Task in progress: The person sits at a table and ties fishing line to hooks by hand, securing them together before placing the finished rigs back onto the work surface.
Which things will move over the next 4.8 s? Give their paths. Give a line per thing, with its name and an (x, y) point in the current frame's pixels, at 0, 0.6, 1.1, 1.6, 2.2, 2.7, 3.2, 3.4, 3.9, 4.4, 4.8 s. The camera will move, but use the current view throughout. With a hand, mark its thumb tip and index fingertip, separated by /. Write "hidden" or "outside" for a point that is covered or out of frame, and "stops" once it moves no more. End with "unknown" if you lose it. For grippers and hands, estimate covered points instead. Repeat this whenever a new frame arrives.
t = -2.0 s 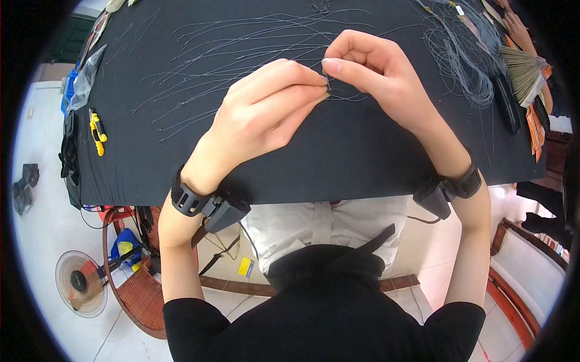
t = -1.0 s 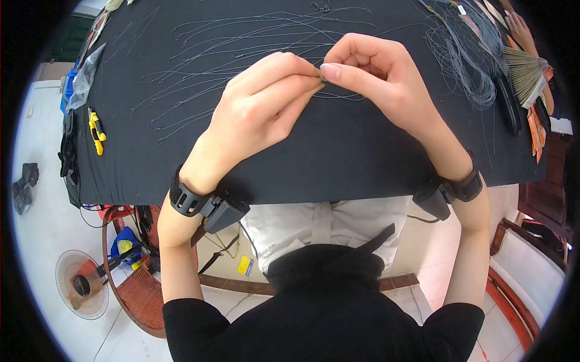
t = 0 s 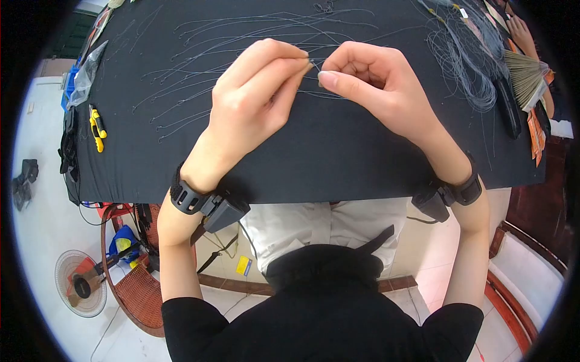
grey fishing line with hook: (315, 67) (330, 81) (328, 81) (317, 63) (331, 79) (327, 80) (302, 44) (315, 53) (319, 62) stops
left hand: (300, 67)/(302, 62) (316, 96)/(322, 88) (314, 86)/(318, 77) (297, 67)/(299, 61) (318, 96)/(323, 85) (313, 85)/(317, 75) (279, 47)/(278, 43) (288, 53)/(287, 48) (305, 70)/(310, 62) (316, 72)/(318, 54) (311, 71)/(312, 59)
right hand: (326, 81)/(325, 83) (337, 66)/(331, 77) (327, 77)/(320, 81) (329, 72)/(328, 74) (337, 66)/(334, 73) (324, 75)/(318, 79) (373, 59)/(350, 69) (348, 43)/(329, 53) (332, 63)/(318, 67) stops

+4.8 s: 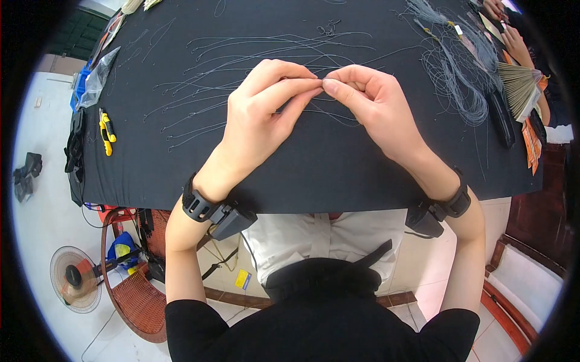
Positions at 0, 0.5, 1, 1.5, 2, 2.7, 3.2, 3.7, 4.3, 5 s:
grey fishing line with hook: (323, 85) (322, 88) (328, 64) (322, 75) (353, 48) (393, 45) (395, 78) (385, 76) (383, 71) (251, 37)
left hand: (312, 92)/(313, 82) (310, 95)/(312, 87) (300, 76)/(303, 69) (309, 77)/(313, 73) (308, 76)/(311, 73) (305, 80)/(312, 78) (321, 98)/(326, 96) (321, 106)/(330, 92) (313, 95)/(321, 83) (180, 53)/(182, 48)
right hand: (328, 84)/(320, 86) (328, 86)/(324, 91) (353, 58)/(349, 56) (331, 75)/(330, 75) (401, 22)/(393, 27) (507, 31)/(498, 31) (493, 33)/(486, 32) (473, 31)/(470, 39) (482, 33)/(483, 45) (425, 26)/(417, 33)

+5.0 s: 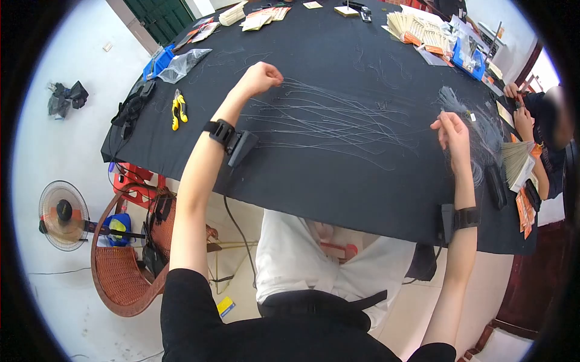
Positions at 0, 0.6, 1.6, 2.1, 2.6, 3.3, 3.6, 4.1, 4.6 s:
grey fishing line: hidden hidden hidden hidden hidden (458, 114) (470, 115) (488, 126) (447, 111)
small dark fishing hook: hidden hidden (386, 102) (405, 181) (418, 183) (402, 186) stops
bundle of grey lines with yellow band: (471, 156) (471, 156) (471, 156) (471, 156) (471, 156) (465, 146) (463, 142) (458, 154) (458, 154)
left hand: (279, 83)/(281, 81) (263, 79)/(262, 77) (389, 102)/(384, 98) (404, 183)/(404, 181) (422, 185)/(416, 181) (444, 129)/(443, 102) (444, 130)/(441, 122) (457, 132)/(453, 111) (435, 95)/(440, 97)
right hand: (443, 113)/(438, 118) (441, 115)/(437, 122) (460, 116)/(455, 119) (492, 127)/(492, 129) (460, 132)/(463, 133) (460, 114)/(459, 113) (472, 113)/(471, 113) (496, 122)/(496, 122) (451, 117)/(451, 115)

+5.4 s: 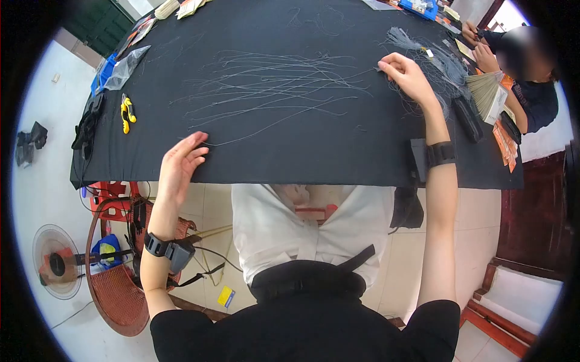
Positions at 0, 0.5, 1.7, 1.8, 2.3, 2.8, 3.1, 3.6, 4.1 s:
grey fishing line: (304, 110) (325, 101) (351, 97) (344, 99) (332, 93) (323, 81) (325, 85) stops
small dark fishing hook: (360, 128) (360, 128) (360, 128) (360, 128) (356, 124) (334, 93) (331, 87) stops
left hand: (190, 138)/(201, 133) (293, 132)/(295, 114) (344, 97)/(344, 93) (342, 97)/(342, 94) (331, 90)/(334, 89) (319, 81)/(323, 75) (320, 87)/(323, 79) (322, 88)/(323, 83) (323, 91)/(322, 90)
right hand: (380, 64)/(381, 64) (371, 94)/(375, 94) (358, 103)/(362, 98) (363, 115)/(369, 112) (356, 124)/(362, 122) (330, 88)/(326, 74) (330, 86)/(326, 87) stops

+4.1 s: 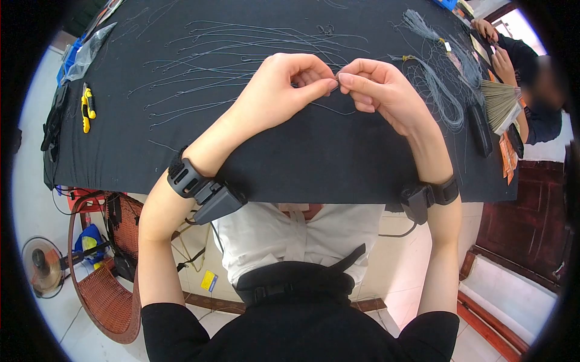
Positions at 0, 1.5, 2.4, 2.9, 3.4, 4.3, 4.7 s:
grey fishing line: (335, 81) (309, 101) (310, 102) (310, 102) (312, 103) (305, 111) (311, 139)
small dark fishing hook: (337, 78) (338, 75) (335, 76) (334, 75) (338, 74) (337, 71) (335, 60)
left hand: (332, 86)/(329, 82) (331, 76)/(327, 74) (328, 76)/(325, 73) (326, 77)/(326, 74) (330, 79)/(329, 71) (331, 72)/(332, 73) (326, 57)/(334, 62)
right hand: (346, 75)/(336, 80) (345, 75)/(337, 79) (345, 74)/(337, 80) (342, 74)/(336, 81) (343, 74)/(337, 81) (323, 101)/(307, 93) (320, 105)/(308, 118)

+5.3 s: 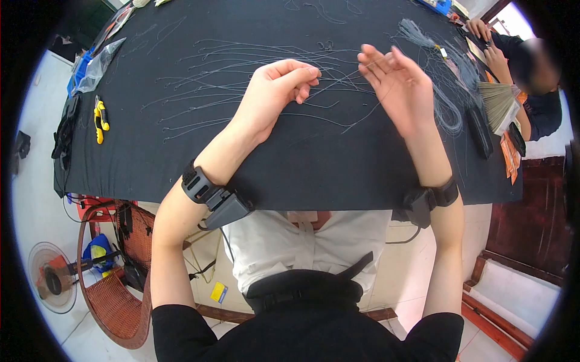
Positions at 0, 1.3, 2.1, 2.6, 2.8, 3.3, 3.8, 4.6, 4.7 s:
grey fishing line: (373, 107) (352, 123) (354, 125) (350, 83) (350, 78) (361, 83) (349, 80) (348, 94) (347, 95)
small dark fishing hook: (320, 74) (332, 89) (333, 90) (321, 82) (319, 81) (315, 82) (336, 83) (343, 93) (342, 94)
left hand: (314, 68)/(319, 75) (326, 90)/(326, 89) (327, 92)/(326, 90) (316, 85)/(313, 84) (315, 83)/(312, 82) (313, 84)/(308, 83) (327, 83)/(331, 80) (330, 95)/(336, 88) (330, 96)/(336, 89)
right hand: (396, 47)/(381, 52) (341, 89)/(338, 94) (343, 91)/(337, 93) (378, 62)/(373, 53) (386, 57)/(378, 57) (432, 55)/(426, 55) (367, 77)/(359, 85) (360, 92)/(355, 100) (359, 93)/(355, 101)

